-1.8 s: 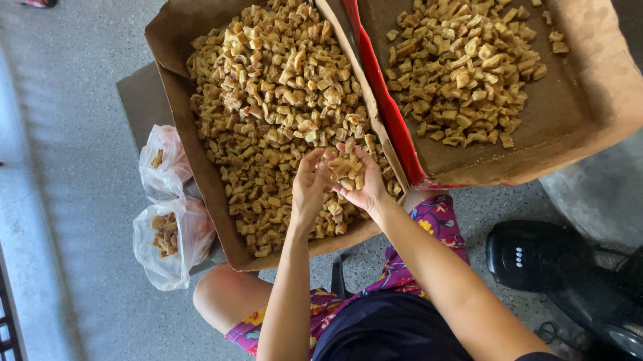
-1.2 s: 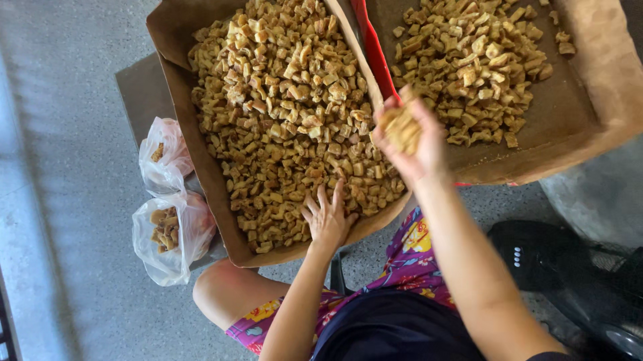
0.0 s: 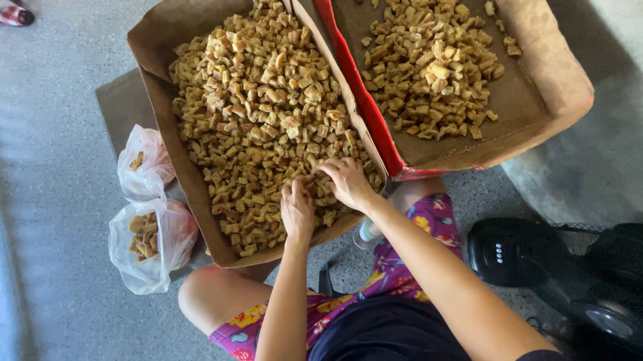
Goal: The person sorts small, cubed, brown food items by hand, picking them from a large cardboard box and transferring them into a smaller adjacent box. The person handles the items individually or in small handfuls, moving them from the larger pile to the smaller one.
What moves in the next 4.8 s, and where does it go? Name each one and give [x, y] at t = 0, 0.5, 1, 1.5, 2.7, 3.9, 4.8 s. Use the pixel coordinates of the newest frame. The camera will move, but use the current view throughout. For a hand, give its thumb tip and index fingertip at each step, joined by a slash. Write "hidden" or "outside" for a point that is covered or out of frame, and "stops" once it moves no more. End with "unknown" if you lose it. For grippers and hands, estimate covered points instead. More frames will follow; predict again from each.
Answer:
handful of brown food cubes: hidden hidden [287, 159] [285, 147] [299, 147] [302, 148] [305, 150]
left hand: [307, 195]/[300, 177] [308, 195]/[299, 173] [284, 164]/[279, 148] [265, 143]/[266, 131] [291, 151]/[291, 144] [300, 149]/[298, 148] [294, 148]/[283, 127]
right hand: [330, 185]/[317, 168] [323, 182]/[311, 168] [298, 146]/[297, 149] [301, 123]/[286, 127] [310, 124]/[296, 138] [307, 142]/[302, 145] [323, 123]/[302, 134]

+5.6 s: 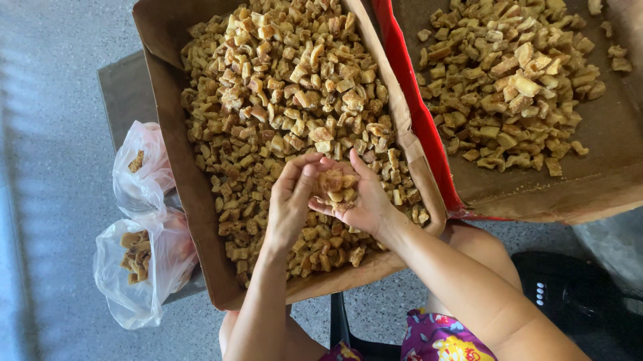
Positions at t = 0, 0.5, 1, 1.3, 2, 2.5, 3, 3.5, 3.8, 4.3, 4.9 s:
handful of brown food cubes: [338, 187] [338, 187] [513, 96] hidden hidden hidden hidden hidden hidden hidden hidden
handful of brown food cubes: hidden hidden hidden hidden hidden [325, 175] [331, 174] [331, 185] [329, 190] [339, 175] [359, 160]
left hand: [309, 169]/[322, 158] [283, 184]/[313, 139] [358, 199]/[349, 173] [391, 246]/[400, 205] [349, 226]/[358, 196] [299, 169]/[307, 151] [301, 168]/[312, 151] [316, 173]/[318, 144] [294, 163]/[308, 145] [341, 270]/[328, 224] [324, 203]/[326, 193]
right hand: [354, 151]/[322, 162] [352, 151]/[326, 161] [544, 58]/[543, 55] [511, 76]/[558, 53] [349, 149]/[348, 141] [346, 142]/[317, 155] [350, 148]/[326, 151] [347, 148]/[322, 162] [349, 153]/[319, 164] [361, 145]/[331, 151] [377, 132]/[357, 136]

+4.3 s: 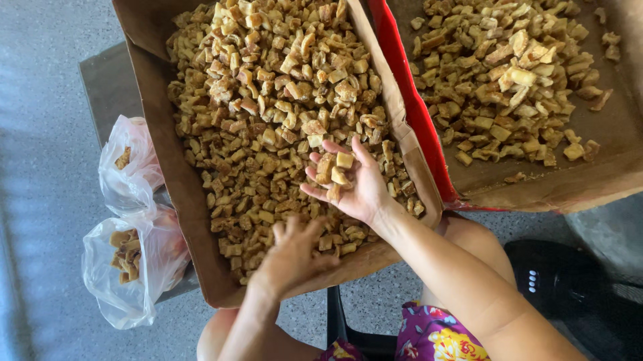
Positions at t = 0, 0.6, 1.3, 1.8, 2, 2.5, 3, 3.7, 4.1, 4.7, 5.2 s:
handful of brown food cubes: [336, 170] [356, 155] [345, 163] [354, 158] [362, 154] [334, 175] [343, 164] hidden hidden hidden hidden
left hand: [338, 266]/[325, 220] [321, 198]/[322, 188] [295, 162]/[294, 145] [308, 209]/[310, 179] [311, 192]/[316, 180] [315, 181]/[308, 142] [285, 163]/[282, 142] [336, 185]/[337, 155] [332, 200]/[320, 184] [289, 167]/[268, 143] [268, 147]/[253, 132]
right hand: [357, 140]/[327, 146] [374, 126]/[353, 131] [368, 128]/[341, 132] [373, 127]/[351, 127] [386, 123]/[359, 122] [353, 137]/[320, 145] [360, 131]/[336, 134] [503, 70]/[531, 46] [322, 66]/[331, 27] [307, 132]/[315, 96] [327, 175]/[295, 154]

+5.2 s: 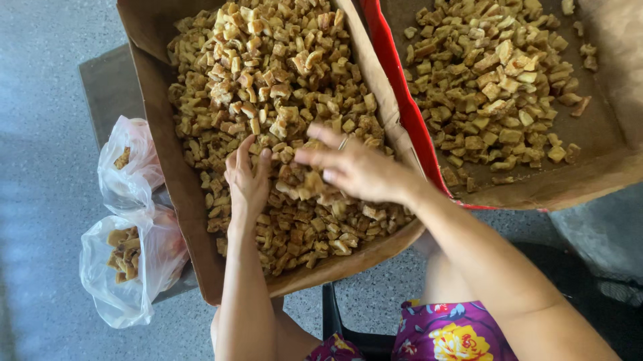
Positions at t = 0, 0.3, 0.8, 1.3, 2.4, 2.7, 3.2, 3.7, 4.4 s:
small brown food scrap: hidden hidden hidden hidden hidden [315, 169] [260, 176] [278, 175] [301, 173]
left hand: [265, 150]/[250, 136] [289, 114]/[265, 94] [299, 194]/[293, 164] [287, 186]/[288, 178] [307, 184]/[304, 162] [315, 177]/[314, 162] [266, 175]/[265, 166] [303, 182]/[299, 179] [286, 175]/[302, 168]
right hand: [323, 176]/[293, 155] [334, 105]/[340, 83] [320, 191]/[307, 164] [357, 165]/[343, 146] [338, 166]/[333, 156] [329, 172]/[321, 165] [336, 171]/[329, 158] [335, 159]/[327, 142] [338, 158]/[321, 147]

